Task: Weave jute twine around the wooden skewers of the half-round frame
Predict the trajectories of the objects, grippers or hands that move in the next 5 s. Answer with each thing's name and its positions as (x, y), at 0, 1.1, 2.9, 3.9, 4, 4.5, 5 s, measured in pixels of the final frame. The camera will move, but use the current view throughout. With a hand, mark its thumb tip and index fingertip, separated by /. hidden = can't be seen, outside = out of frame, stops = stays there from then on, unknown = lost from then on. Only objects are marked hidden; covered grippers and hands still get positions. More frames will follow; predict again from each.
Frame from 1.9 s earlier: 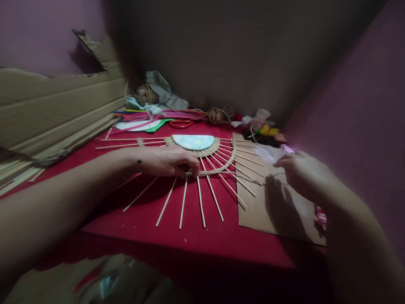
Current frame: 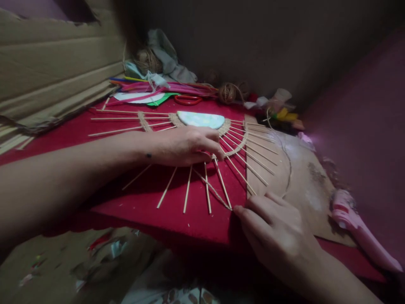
jute twine strand with small ball: (237, 209) (246, 150) (235, 157) (242, 169) (241, 179) (246, 194) (246, 205)
left hand: (215, 157)/(220, 164) (212, 160)/(211, 159) (179, 152)/(186, 158) (219, 163)/(218, 165) (220, 165)/(215, 169) (220, 169)/(219, 170) (219, 165)/(219, 169)
right hand: (244, 214)/(239, 223) (250, 148)/(248, 153) (237, 155)/(230, 159) (246, 169)/(244, 173) (247, 180)/(244, 185) (251, 193)/(249, 200) (254, 209)/(261, 221)

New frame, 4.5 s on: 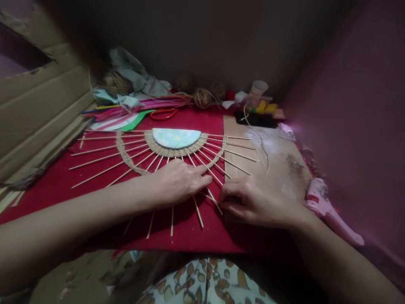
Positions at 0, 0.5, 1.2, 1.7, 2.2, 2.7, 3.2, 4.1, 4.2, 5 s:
jute twine strand with small ball: (221, 205) (223, 214) (238, 165) (239, 165) (241, 173) (245, 184) (244, 177) (245, 161) (248, 161) (248, 164)
left hand: (200, 183)/(199, 183) (197, 180)/(199, 182) (199, 179)/(200, 179) (200, 178)/(200, 177) (218, 166)/(212, 169) (213, 161)/(211, 164) (214, 165)/(209, 167) (210, 169)/(223, 166) (213, 170)/(222, 167) (226, 161)/(219, 164)
right hand: (225, 204)/(224, 211) (230, 217)/(237, 227) (243, 160)/(242, 164) (246, 162)/(241, 165) (249, 171)/(244, 176) (256, 188)/(254, 194) (252, 175)/(250, 181) (252, 156)/(249, 160) (254, 158)/(251, 163) (256, 161)/(251, 163)

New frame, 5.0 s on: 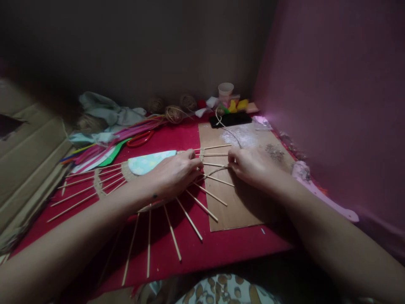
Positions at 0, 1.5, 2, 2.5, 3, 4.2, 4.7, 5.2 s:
half-round skewer frame with pale blue center: (153, 177) (151, 179) (151, 179) (151, 178) (151, 179) (149, 158) (153, 145) (153, 158)
jute twine strand with small ball: (228, 166) (238, 171) (238, 167) (237, 165) (214, 141) (218, 138) (211, 152) (213, 156)
left hand: (202, 171)/(198, 175) (201, 171)/(207, 169) (201, 173)/(208, 166) (199, 174)/(205, 170) (193, 164)/(197, 156) (185, 154)/(203, 138) (177, 150)/(198, 146) (200, 165)/(201, 163)
right hand: (234, 162)/(232, 165) (245, 166)/(246, 170) (243, 163)/(248, 168) (242, 162)/(246, 167) (215, 138)/(219, 140) (216, 137)/(217, 141) (210, 151)/(212, 156) (211, 153)/(214, 159)

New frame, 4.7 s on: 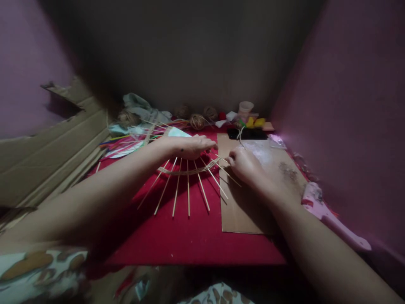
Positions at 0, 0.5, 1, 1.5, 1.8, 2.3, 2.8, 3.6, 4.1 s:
half-round skewer frame with pale blue center: (179, 144) (179, 155) (179, 157) (179, 152) (178, 152) (179, 156) stops
jute twine strand with small ball: (228, 159) (230, 163) (230, 167) (236, 179) (247, 179) (240, 149) (224, 148) (226, 151) (233, 163)
left hand: (199, 152)/(217, 152) (219, 169)/(219, 167) (216, 170)/(215, 168) (215, 165)/(213, 163) (215, 163)/(214, 162) (218, 170)/(223, 158) (220, 166)/(226, 157) (223, 160)/(223, 166) (230, 183)/(229, 189)
right hand: (228, 158)/(228, 163) (228, 160)/(230, 166) (228, 167)/(233, 172) (239, 181)/(238, 187) (250, 179)/(249, 185) (241, 150)/(242, 156) (223, 151)/(224, 155) (225, 167)/(222, 168) (222, 165)/(230, 166)

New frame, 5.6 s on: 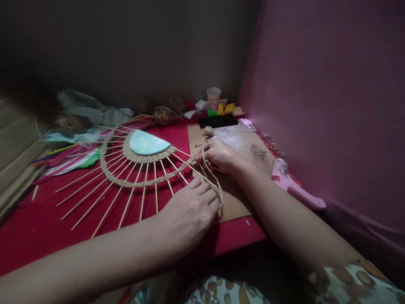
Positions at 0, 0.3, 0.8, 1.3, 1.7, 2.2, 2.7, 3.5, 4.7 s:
jute twine strand with small ball: (214, 176) (207, 168) (175, 166) (175, 172) (174, 174) (175, 174) (172, 177) (181, 187) (196, 199)
left hand: (218, 212)/(218, 213) (200, 182)/(201, 189) (154, 166)/(150, 167) (152, 171)/(151, 171) (154, 173)/(153, 175) (157, 177)/(155, 178) (160, 178)/(159, 181) (178, 211)/(181, 215) (184, 247)/(199, 237)
right hand: (191, 159)/(198, 161) (197, 160)/(201, 161) (194, 158)/(199, 162) (202, 158)/(200, 162) (195, 165)/(191, 168) (193, 160)/(187, 163) (188, 172)/(183, 173) (188, 181)/(186, 184) (190, 175)/(188, 179)

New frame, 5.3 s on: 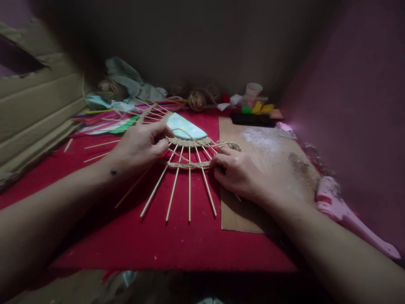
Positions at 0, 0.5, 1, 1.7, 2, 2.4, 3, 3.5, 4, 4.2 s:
jute twine strand with small ball: (187, 138) (188, 145) (188, 131) (181, 136) (180, 141) (178, 139) (167, 166) (167, 199) (177, 207) (175, 207)
left hand: (166, 141)/(172, 141) (166, 149)/(171, 150) (165, 149)/(171, 152) (159, 155)/(163, 157) (159, 164)/(159, 166) (160, 170)/(164, 172) (161, 183)/(154, 185) (132, 257)/(140, 275) (152, 255)/(126, 271) (153, 238)/(129, 253)
right hand: (219, 168)/(213, 172) (218, 166)/(210, 166) (241, 146)/(234, 125) (200, 170)/(189, 173) (200, 172)/(188, 175) (211, 167)/(193, 163) (183, 175)/(180, 182) (185, 176)/(181, 181) (186, 176)/(176, 184) (184, 177)/(179, 186)

